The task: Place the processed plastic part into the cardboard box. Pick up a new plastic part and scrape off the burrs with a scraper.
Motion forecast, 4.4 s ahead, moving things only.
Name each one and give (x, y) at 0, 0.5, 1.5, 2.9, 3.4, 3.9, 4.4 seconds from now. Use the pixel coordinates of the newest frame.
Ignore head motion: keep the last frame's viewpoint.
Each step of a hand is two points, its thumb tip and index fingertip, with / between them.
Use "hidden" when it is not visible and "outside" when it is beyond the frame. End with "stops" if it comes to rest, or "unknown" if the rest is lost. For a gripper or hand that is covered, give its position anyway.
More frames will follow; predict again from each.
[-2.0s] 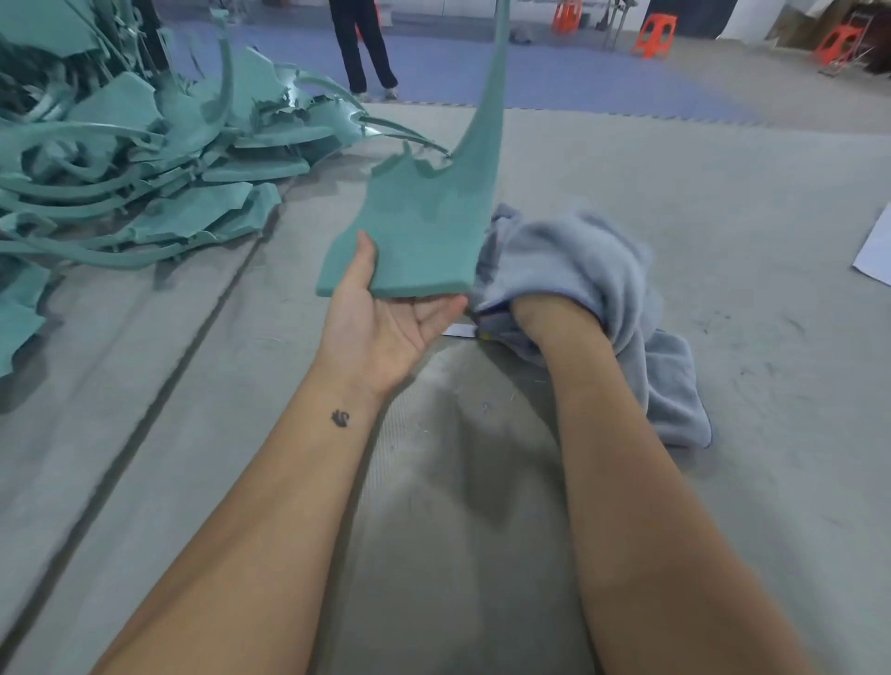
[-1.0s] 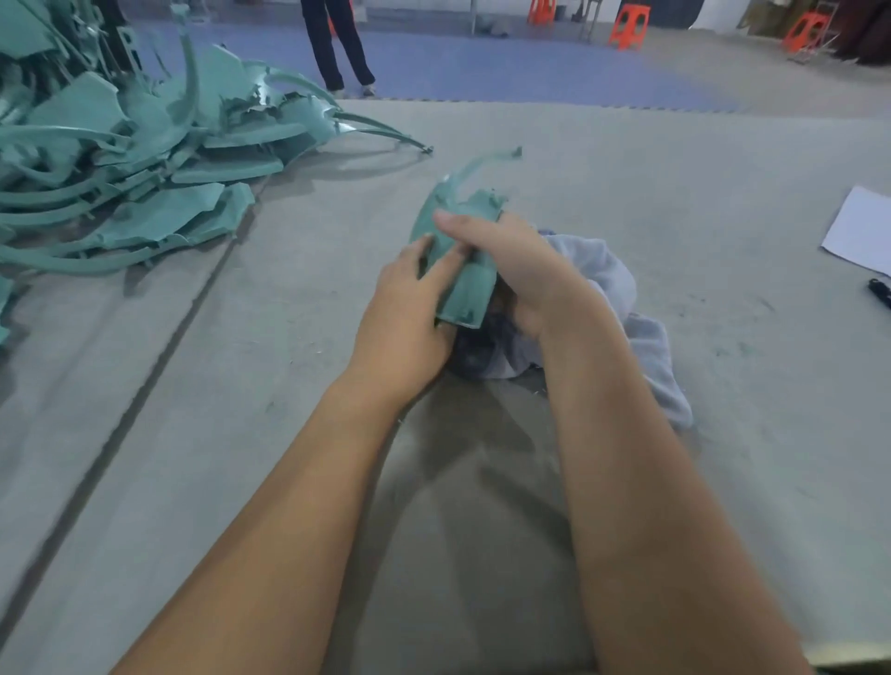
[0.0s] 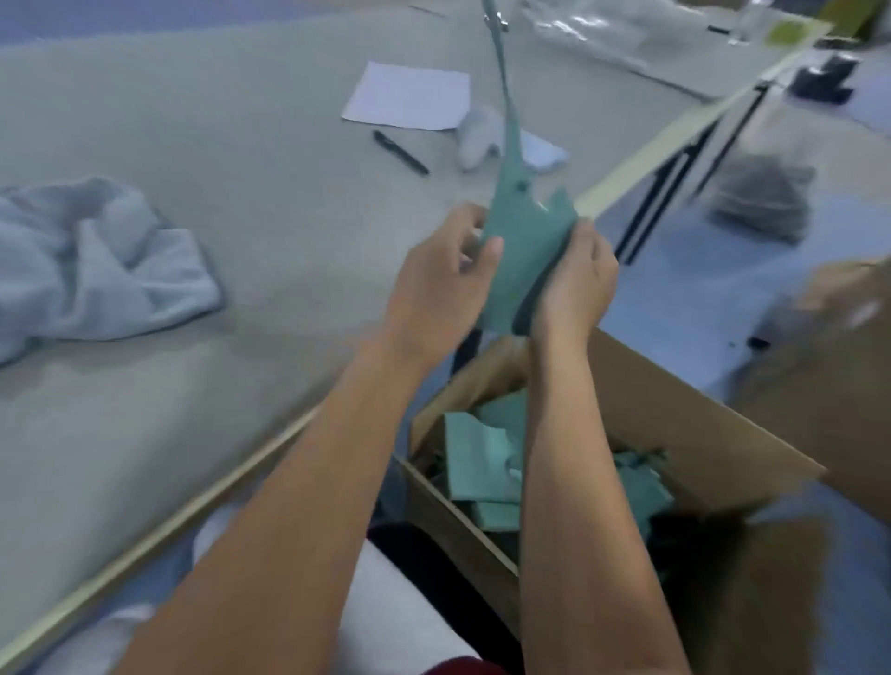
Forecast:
teal plastic part with curved arm: (525, 244) (577, 502) hidden hidden hidden hidden hidden
blue-grey rag: (91, 264) (91, 264) (19, 260) outside stops
left hand: (494, 240)/(496, 237) (501, 422)/(510, 434) outside outside outside outside outside
right hand: (584, 224)/(556, 253) (641, 466)/(644, 479) outside outside outside outside outside

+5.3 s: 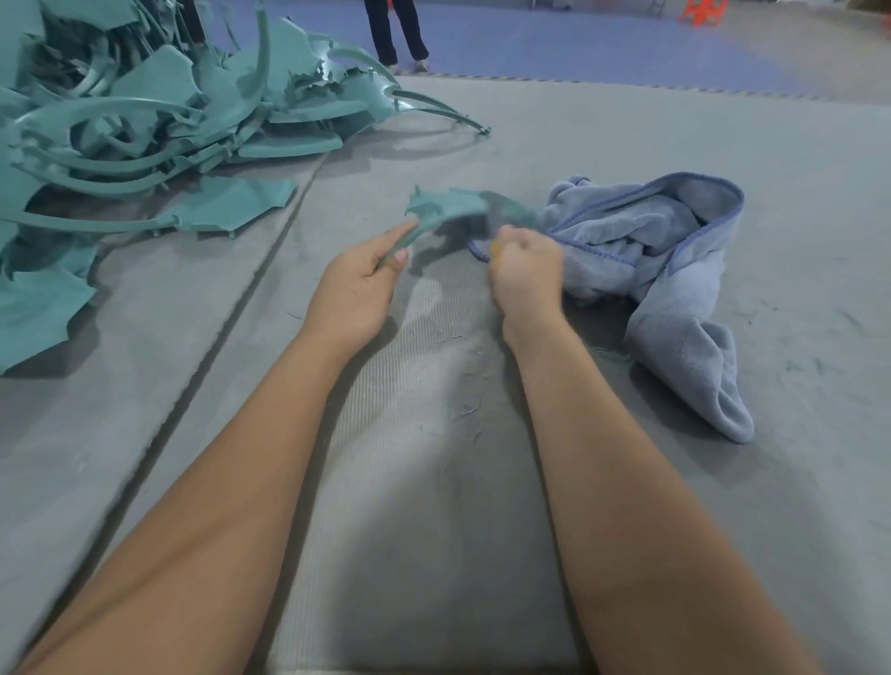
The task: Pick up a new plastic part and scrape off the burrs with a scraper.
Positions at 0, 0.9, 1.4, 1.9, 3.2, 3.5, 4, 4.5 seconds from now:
yellow-handled scraper: (496, 239) (452, 228) (431, 264) (512, 226) (504, 235) (424, 273) (413, 295) (416, 285)
teal plastic part with curved arm: (457, 207) (456, 196) (472, 198) (478, 207) (476, 194) (480, 199) stops
left hand: (398, 248)/(413, 217) (392, 265)/(425, 247) (425, 270)/(438, 280) (417, 264)/(426, 253) (394, 246)/(411, 248) (335, 217)/(424, 253) (307, 224)/(428, 252) (310, 227)/(389, 239)
right hand: (508, 234)/(504, 255) (465, 228)/(438, 239) (440, 254)/(432, 278) (510, 229)/(503, 237) (505, 228)/(495, 245) (422, 257)/(418, 288) (413, 279)/(416, 310) (424, 272)/(428, 301)

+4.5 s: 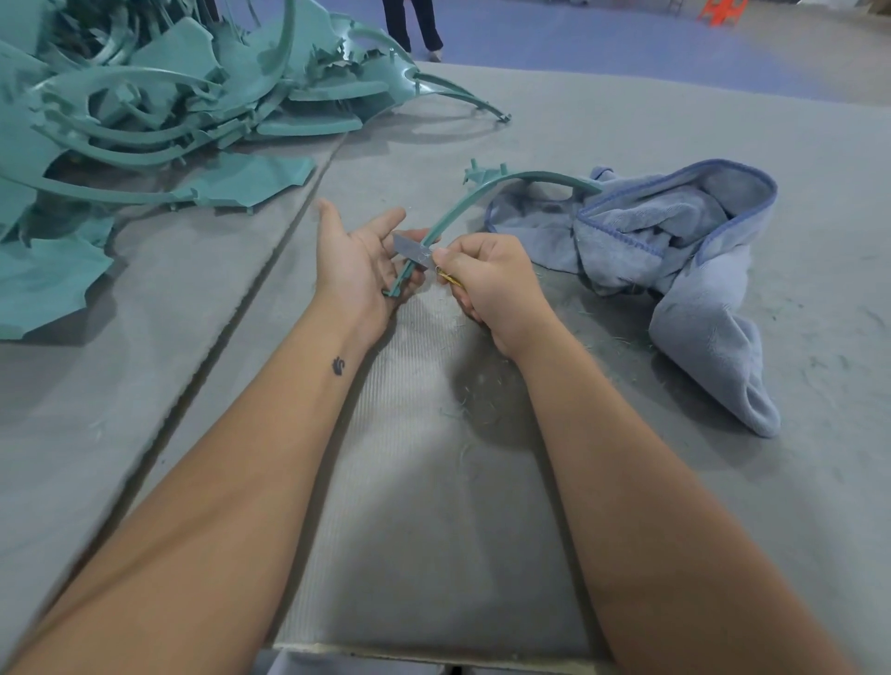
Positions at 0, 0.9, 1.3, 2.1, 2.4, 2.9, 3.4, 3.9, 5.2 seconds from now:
yellow-handled scraper: (434, 266) (450, 247) (470, 234) (556, 209) (573, 209) (560, 221) (563, 223) (540, 217) (515, 224)
teal plastic part with curved arm: (507, 178) (508, 184) (506, 186) (497, 201) (488, 191) (486, 192) (488, 196) stops
left hand: (327, 203)/(406, 220) (440, 244)/(444, 282) (415, 236)/(436, 262) (444, 231)/(447, 191) (410, 205)/(411, 206) (410, 209)/(407, 224) (416, 212)/(413, 221) (426, 217)/(423, 225) (425, 215)/(409, 239)
right hand: (443, 254)/(446, 282) (460, 236)/(462, 264) (482, 225)/(479, 253) (572, 195)/(530, 214) (581, 211)/(565, 219) (573, 223)/(550, 239) (570, 228)/(555, 246) (543, 223)/(532, 242) (521, 223)/(518, 252)

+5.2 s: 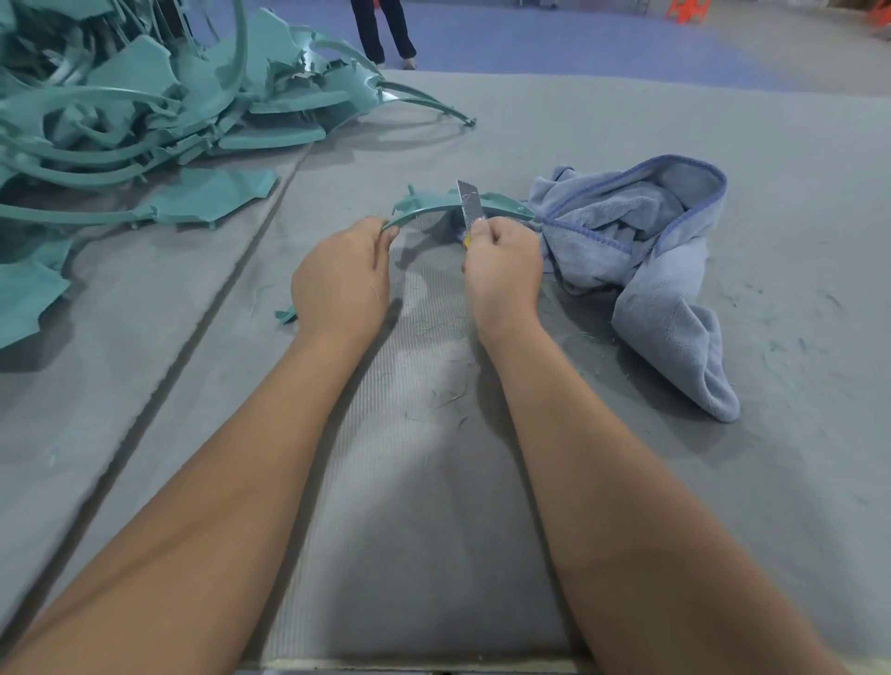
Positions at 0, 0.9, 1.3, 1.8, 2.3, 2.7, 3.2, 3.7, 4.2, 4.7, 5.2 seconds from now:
yellow-handled scraper: (473, 225) (560, 204) (605, 197) (547, 195) (452, 210) (499, 206) (481, 223) (478, 220) (424, 252) (434, 254) (424, 272)
teal plastic part with curved arm: (445, 203) (468, 195) (511, 222) (459, 280) (397, 219) (410, 239) (393, 203) (392, 203) (392, 193) (395, 172) (396, 168)
left hand: (383, 220)/(371, 245) (391, 215)/(393, 239) (378, 247)/(377, 239) (351, 225)/(352, 220) (331, 200)/(416, 221) (390, 238)/(392, 217) (345, 219)/(353, 197) (349, 223)/(358, 202) (347, 220)/(368, 206) (370, 217)/(380, 197) (369, 216)/(378, 195)
right hand: (481, 224)/(477, 253) (536, 207)/(537, 219) (571, 206)/(564, 208) (489, 206)/(511, 214) (419, 208)/(444, 233) (502, 216)/(495, 234) (492, 226)/(482, 248) (486, 224)/(486, 247) (436, 252)/(438, 271) (441, 240)/(425, 272) (432, 259)/(439, 280)

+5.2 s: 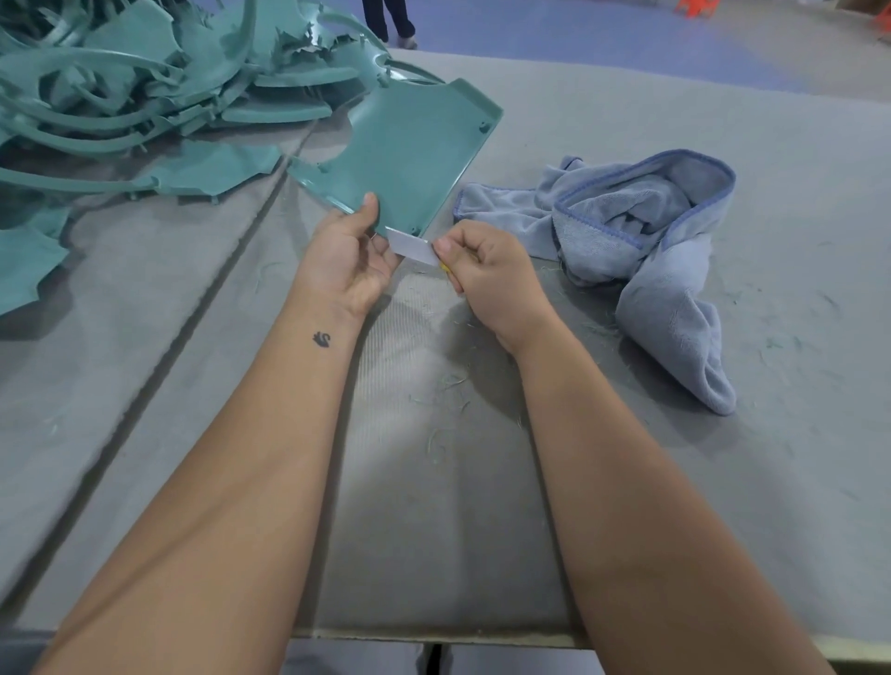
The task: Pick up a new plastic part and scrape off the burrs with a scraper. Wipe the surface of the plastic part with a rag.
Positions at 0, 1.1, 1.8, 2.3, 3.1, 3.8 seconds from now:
blue-grey rag: (649, 241) (649, 241) (649, 241) (649, 241) (626, 230) (611, 263)
yellow-handled scraper: (433, 257) (463, 231) (503, 208) (454, 263) (487, 288) hidden
teal plastic part with curved arm: (408, 150) (416, 173) (420, 187) (392, 184) (430, 218) (429, 254)
left hand: (379, 198)/(389, 177) (385, 213)/(394, 192) (391, 220)/(397, 194) (336, 181)/(342, 160) (383, 194)/(392, 172) (396, 208)/(417, 196)
right hand: (441, 244)/(448, 266) (472, 222)/(475, 247) (511, 207)/(504, 227) (466, 238)/(463, 259) (639, 184)/(644, 204) (444, 170)/(449, 177)

